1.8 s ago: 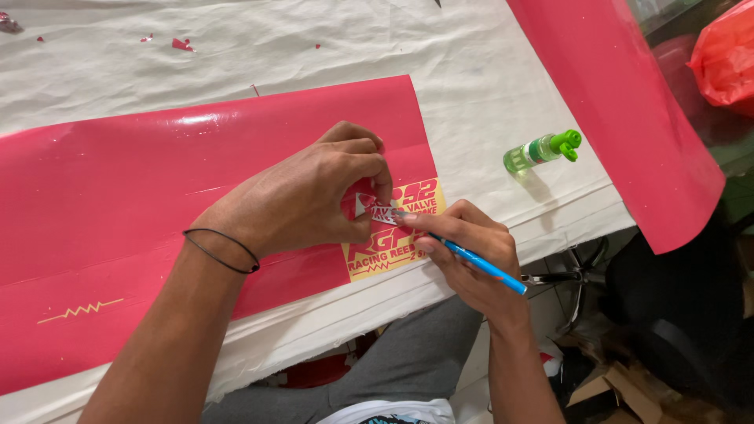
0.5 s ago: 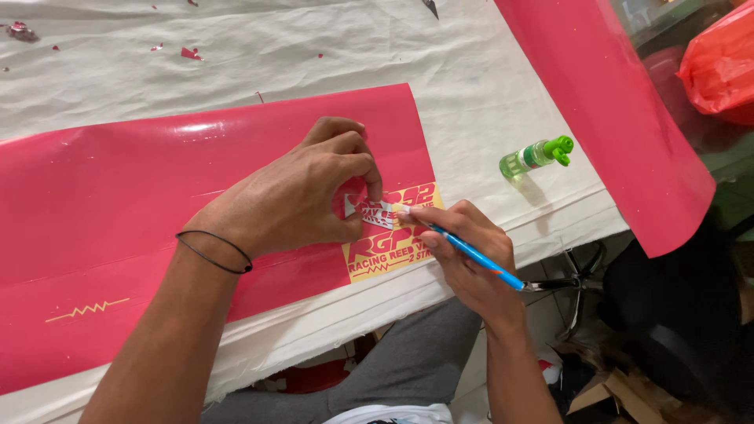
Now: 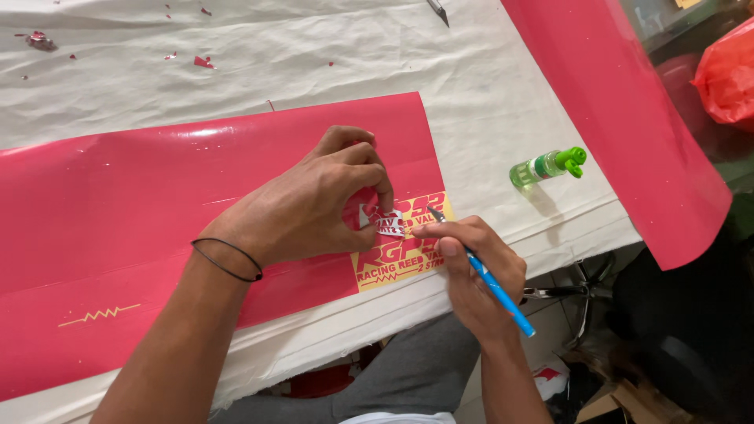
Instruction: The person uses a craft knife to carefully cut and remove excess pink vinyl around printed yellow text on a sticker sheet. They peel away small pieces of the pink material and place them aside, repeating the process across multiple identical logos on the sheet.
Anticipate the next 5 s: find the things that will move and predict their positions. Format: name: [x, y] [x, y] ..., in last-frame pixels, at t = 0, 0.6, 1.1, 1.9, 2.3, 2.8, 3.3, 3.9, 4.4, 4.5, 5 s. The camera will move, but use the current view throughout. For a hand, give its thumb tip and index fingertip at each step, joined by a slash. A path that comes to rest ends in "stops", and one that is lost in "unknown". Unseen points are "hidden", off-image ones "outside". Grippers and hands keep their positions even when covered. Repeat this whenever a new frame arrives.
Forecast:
blue craft knife: [484, 273] [468, 272] [467, 270] [494, 257] [475, 253] [471, 252] [471, 250] [482, 267] [466, 274] [467, 276] [473, 277]
left hand: [375, 232]/[384, 216] [372, 231]/[382, 215] [362, 230]/[380, 213] stops
right hand: [447, 242]/[427, 233] [430, 240]/[413, 234] [431, 236]/[412, 233] [454, 225]/[448, 229] [433, 227]/[429, 228] [428, 230]/[428, 228] [428, 229]/[425, 227] [442, 245]/[430, 235] [427, 244]/[432, 252] [427, 243]/[431, 252] [436, 241]/[437, 247]

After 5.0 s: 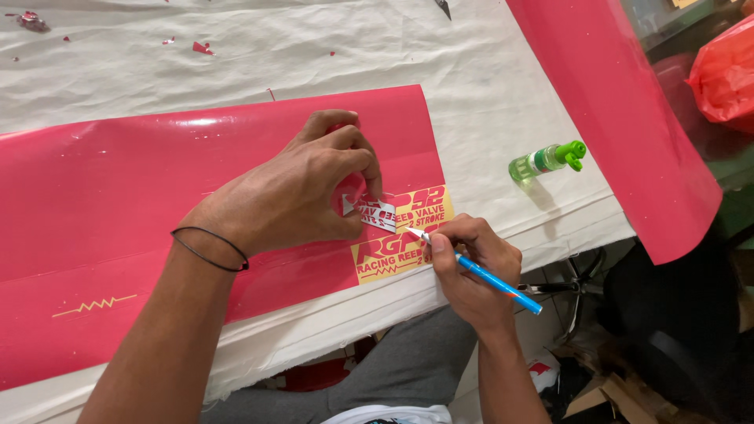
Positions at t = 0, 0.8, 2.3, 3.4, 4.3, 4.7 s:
blue craft knife: [474, 269] [468, 267] [467, 272] [466, 229] [467, 233] [468, 237]
left hand: [365, 223]/[371, 204] [363, 222]/[372, 203] [349, 220]/[368, 205] [360, 225]/[366, 215] [378, 233]/[369, 225] [370, 232]/[380, 210]
right hand: [437, 233]/[438, 239] [429, 233]/[431, 241] [429, 239]/[410, 228] [416, 204]/[414, 208] [417, 206]/[418, 211] [419, 209]/[421, 211]

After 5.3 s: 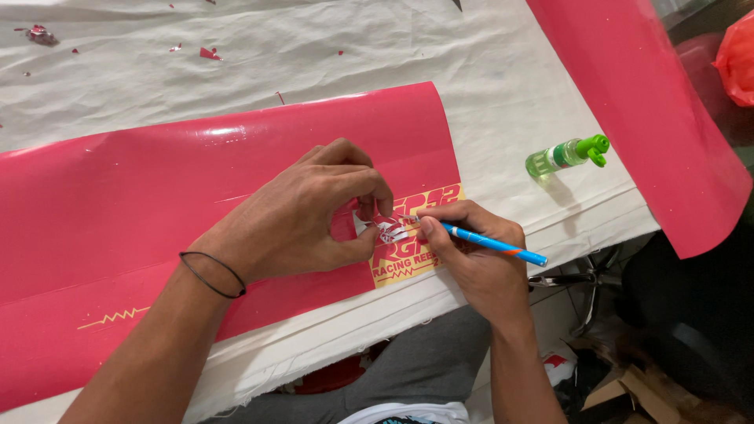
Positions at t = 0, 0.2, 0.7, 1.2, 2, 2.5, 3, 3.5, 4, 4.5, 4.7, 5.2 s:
blue craft knife: [475, 238] [476, 238] [484, 241] [479, 245] [479, 246] [472, 246] [471, 246] [470, 247] [461, 250] [459, 251] stops
peeled pink vinyl scrap: [382, 226] [381, 226] [378, 229] [370, 231] [366, 228] [357, 225] [351, 224] [337, 218] [342, 226] [343, 228] [341, 228] [331, 227]
left hand: [380, 235]/[380, 221] [375, 236]/[380, 222] [370, 236]/[374, 230] [369, 241]/[367, 245] [382, 239]/[354, 247] [392, 239]/[346, 247] [403, 250]/[339, 246] [389, 234]/[324, 238] [383, 220]/[318, 240] [380, 216]/[320, 238] [377, 214]/[315, 239] [369, 205]/[305, 229]
right hand: [424, 222]/[421, 218] [427, 221]/[421, 216] [433, 220]/[429, 219] [428, 228]/[427, 228] [426, 229]/[427, 226] [418, 229]/[416, 225] [420, 229]/[415, 223] [420, 231]/[423, 228] [411, 240]/[412, 230] [409, 241]/[411, 233] stops

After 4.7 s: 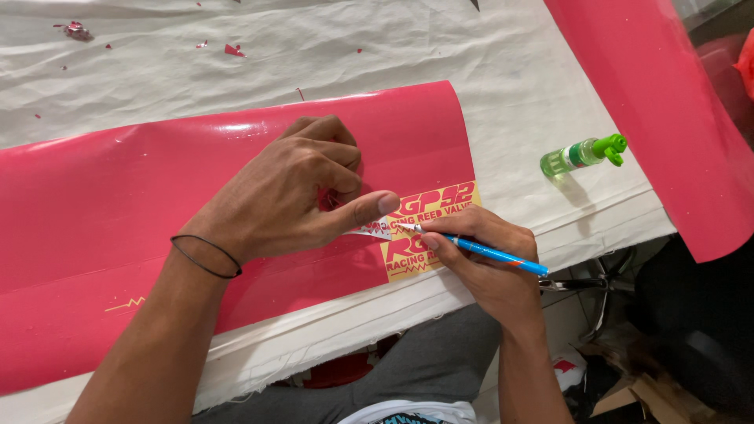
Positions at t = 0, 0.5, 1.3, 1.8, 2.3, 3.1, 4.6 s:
blue craft knife: [472, 246] [470, 248] [470, 248] [472, 246] [480, 261] [469, 254] [452, 234]
peeled pink vinyl scrap: [359, 220] [350, 218] [326, 195] [305, 110] [122, 72] outside outside
left hand: [396, 206]/[333, 231] [388, 197]/[324, 221] [364, 159]/[305, 183] [327, 125]/[307, 85] [208, 70]/[257, 92] outside outside
right hand: [424, 237]/[425, 227] [421, 239]/[423, 228] [424, 239]/[425, 231] [426, 239]/[427, 230] [442, 251]/[444, 246] [447, 248]/[451, 236] [424, 229]/[422, 219]

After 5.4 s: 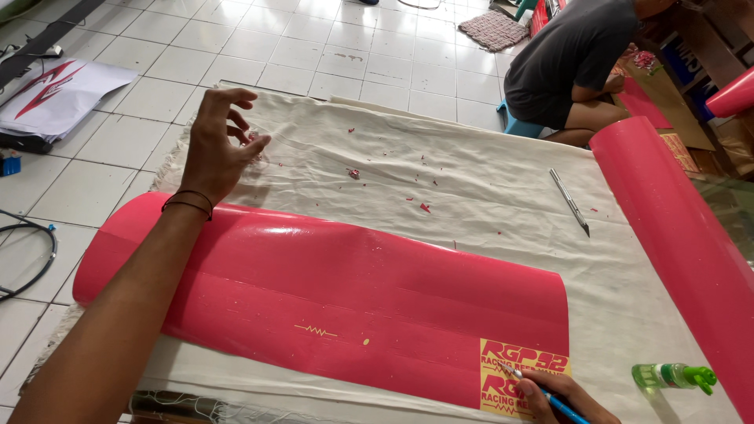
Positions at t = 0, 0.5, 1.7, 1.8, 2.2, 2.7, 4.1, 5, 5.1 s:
blue craft knife: [549, 398] [551, 400] [584, 413] [599, 403] [703, 402] [555, 299] [590, 420] outside outside
peeled pink vinyl scrap: [253, 145] [254, 146] [281, 171] [296, 172] stops
left hand: [265, 139]/[256, 102] [244, 123]/[244, 87] [282, 168]/[267, 155] [303, 160]/[285, 142] [488, 322]/[489, 305] [461, 330]/[464, 314] stops
right hand: [523, 379]/[522, 371] [525, 382]/[523, 375] [543, 381]/[542, 378] [560, 370]/[556, 370] [699, 360]/[661, 341] [532, 284]/[542, 282] [568, 406]/[553, 383] [595, 411]/[576, 400] [594, 413]/[576, 400]

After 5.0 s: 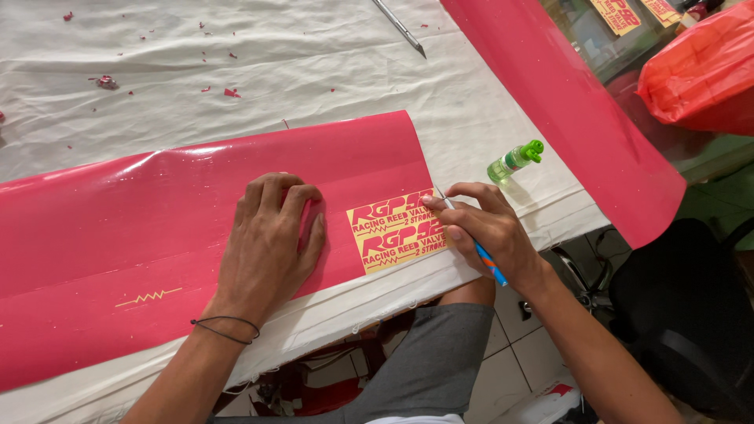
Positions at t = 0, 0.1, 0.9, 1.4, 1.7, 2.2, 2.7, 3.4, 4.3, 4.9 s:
blue craft knife: [474, 239] [471, 239] [537, 255] [548, 203] [546, 195] [650, 201] [551, 191] [410, 203] [408, 200] [390, 230]
small green bottle with flip cap: [514, 160] [514, 160] [514, 160] [517, 162] [519, 167] [614, 173] [513, 167] [506, 167] stops
left hand: [318, 218]/[315, 203] [317, 219]/[316, 202] [318, 217]/[316, 201] [317, 219]/[316, 203] [356, 217]/[360, 191] [398, 220]/[400, 195] [346, 178]/[354, 144] [323, 183]/[324, 162] stops
right hand: [452, 230]/[440, 227] [451, 232]/[440, 227] [545, 254]/[507, 211] [521, 170]/[532, 139] [517, 163]/[547, 142] [652, 158]/[643, 144] [508, 167]/[539, 146] [412, 184]/[376, 160] [418, 198]/[383, 156] [397, 218]/[353, 187]

